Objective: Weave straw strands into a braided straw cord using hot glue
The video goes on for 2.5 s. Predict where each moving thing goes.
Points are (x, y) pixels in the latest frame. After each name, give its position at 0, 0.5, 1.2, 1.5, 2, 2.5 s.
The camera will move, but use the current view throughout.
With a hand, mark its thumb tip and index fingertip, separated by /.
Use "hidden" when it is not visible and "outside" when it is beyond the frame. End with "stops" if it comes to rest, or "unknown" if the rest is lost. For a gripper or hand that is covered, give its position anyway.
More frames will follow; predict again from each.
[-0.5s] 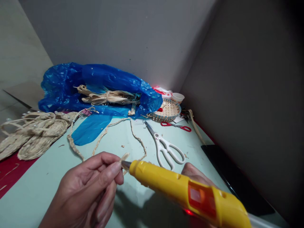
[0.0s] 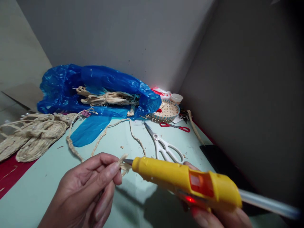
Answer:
yellow hot glue gun: hidden (175, 149) (170, 155) (179, 160) (183, 171) (178, 143)

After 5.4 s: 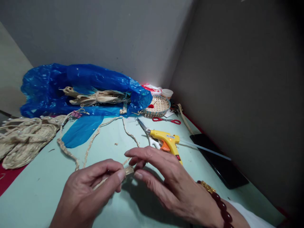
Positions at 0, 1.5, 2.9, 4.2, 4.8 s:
braided straw cord: (126, 171) (133, 177) (134, 168) (134, 170) (131, 162)
left hand: (127, 172)/(125, 178) (133, 168)/(129, 189) (125, 170)/(134, 167) (137, 172)/(139, 191) (115, 172)/(123, 165)
right hand: (136, 174)/(126, 157) (148, 184)/(143, 188) (135, 178)/(142, 180) (134, 166)/(138, 171) (142, 165)/(146, 169)

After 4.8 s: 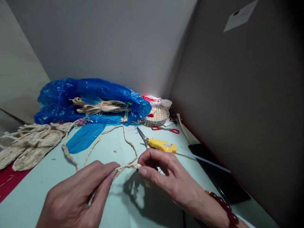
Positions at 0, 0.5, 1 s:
braided straw cord: (126, 167) (130, 167) (126, 159)
right hand: (136, 170)/(140, 174) (147, 162)/(142, 165) (175, 139)/(171, 138)

